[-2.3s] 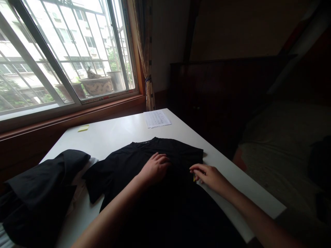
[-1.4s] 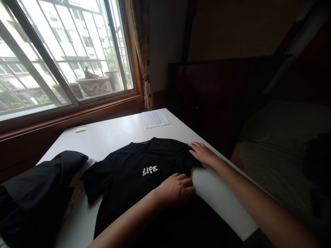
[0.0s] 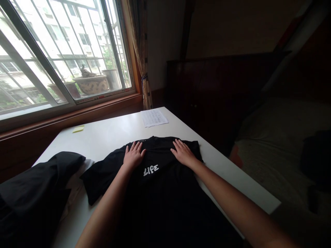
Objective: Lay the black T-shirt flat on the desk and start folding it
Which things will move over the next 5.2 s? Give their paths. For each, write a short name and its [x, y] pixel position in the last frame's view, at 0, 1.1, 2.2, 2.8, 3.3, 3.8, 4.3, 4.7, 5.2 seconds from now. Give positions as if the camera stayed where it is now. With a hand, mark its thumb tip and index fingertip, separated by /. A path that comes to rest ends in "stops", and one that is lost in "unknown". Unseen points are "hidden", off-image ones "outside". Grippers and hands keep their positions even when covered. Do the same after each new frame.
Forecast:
black T-shirt with white lettering: [159, 188] [159, 189] [159, 190] [155, 191] [155, 192] [154, 192] [155, 192] [155, 193] [154, 198]
right hand: [172, 149]/[173, 142] [196, 152]/[197, 145] [197, 160]/[200, 161] [150, 152]/[151, 144] [155, 151]/[156, 143] [155, 151]/[156, 144] [156, 151]/[157, 143] [157, 152]/[158, 143] [154, 182]/[153, 166]

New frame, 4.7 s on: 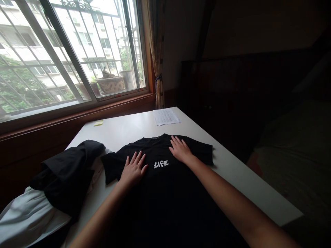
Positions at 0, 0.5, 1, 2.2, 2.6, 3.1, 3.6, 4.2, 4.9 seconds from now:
black T-shirt with white lettering: [164, 186] [163, 190] [164, 192] [169, 204] [169, 202] [168, 200] [167, 198] [166, 197] [165, 195]
left hand: [146, 166]/[146, 155] [142, 176]/[142, 163] [127, 212]/[130, 194] unknown
right hand: [168, 148]/[169, 141] [164, 174]/[163, 160] [194, 184]/[190, 171] [224, 199]/[212, 183] [182, 149]/[179, 148] [170, 145]/[173, 144] [173, 143]/[172, 142] [165, 144]/[168, 143] [167, 139]/[164, 140]

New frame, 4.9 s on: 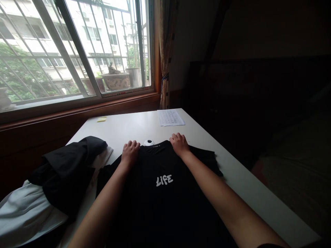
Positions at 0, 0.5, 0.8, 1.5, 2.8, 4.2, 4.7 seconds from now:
left hand: [138, 148]/[140, 148] [149, 152]/[150, 146] [154, 157]/[153, 149] [154, 157]/[152, 149] [152, 156]/[149, 147] [152, 156]/[149, 148] unknown
right hand: [172, 142]/[169, 142] [162, 153]/[163, 145] [176, 146]/[174, 143] [187, 145]/[190, 143] [177, 150]/[173, 144] [211, 154]/[216, 151] [211, 153]/[212, 151]

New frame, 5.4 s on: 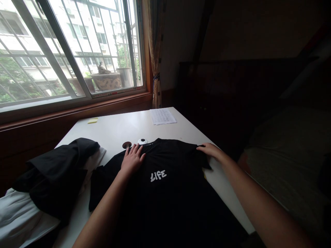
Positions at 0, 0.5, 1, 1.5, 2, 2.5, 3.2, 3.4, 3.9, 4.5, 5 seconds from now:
right hand: [197, 149]/[199, 149] [197, 142]/[199, 133] [188, 156]/[183, 154] [200, 171]/[195, 167] [204, 168]/[201, 167] [206, 170]/[204, 169] [204, 168]/[200, 167] [207, 169]/[204, 169] [207, 171]/[198, 169] [206, 176]/[192, 171] [206, 174]/[204, 174]

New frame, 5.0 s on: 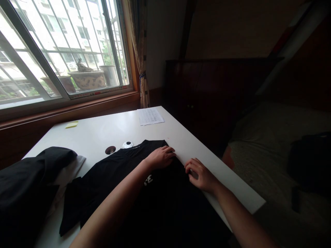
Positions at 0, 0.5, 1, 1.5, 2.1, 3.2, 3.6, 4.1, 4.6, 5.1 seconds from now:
left hand: [172, 160]/[176, 156] [174, 173]/[172, 172] [171, 168]/[171, 168] [167, 151]/[167, 150] [159, 143]/[159, 137] [163, 145]/[163, 135] [166, 150]/[171, 146] [165, 153]/[166, 144] [157, 151]/[159, 138] [155, 154]/[156, 143]
right hand: [191, 174]/[189, 175] [191, 171]/[186, 167] [188, 168]/[185, 167] [190, 167]/[184, 164] [192, 171]/[186, 169] [185, 175]/[179, 174] [182, 181]/[182, 179] [183, 181]/[183, 183] [189, 170]/[185, 165] [187, 170]/[183, 168]

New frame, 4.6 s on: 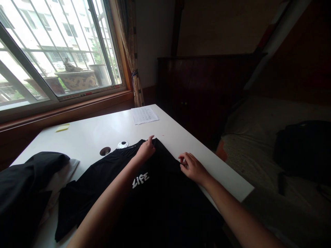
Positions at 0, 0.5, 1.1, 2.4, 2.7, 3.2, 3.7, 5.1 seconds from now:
left hand: [152, 149]/[154, 136] [151, 152]/[152, 141] [152, 149]/[153, 139] [157, 147]/[158, 139] [153, 144]/[156, 139] [159, 147]/[161, 140] [156, 140]/[154, 131] [167, 152]/[170, 144]
right hand: [184, 165]/[179, 160] [182, 165]/[178, 164] [179, 176]/[176, 169] [183, 162]/[183, 164] [183, 161]/[183, 164] [183, 162]/[184, 164] [183, 162]/[184, 164] [181, 174]/[176, 176]

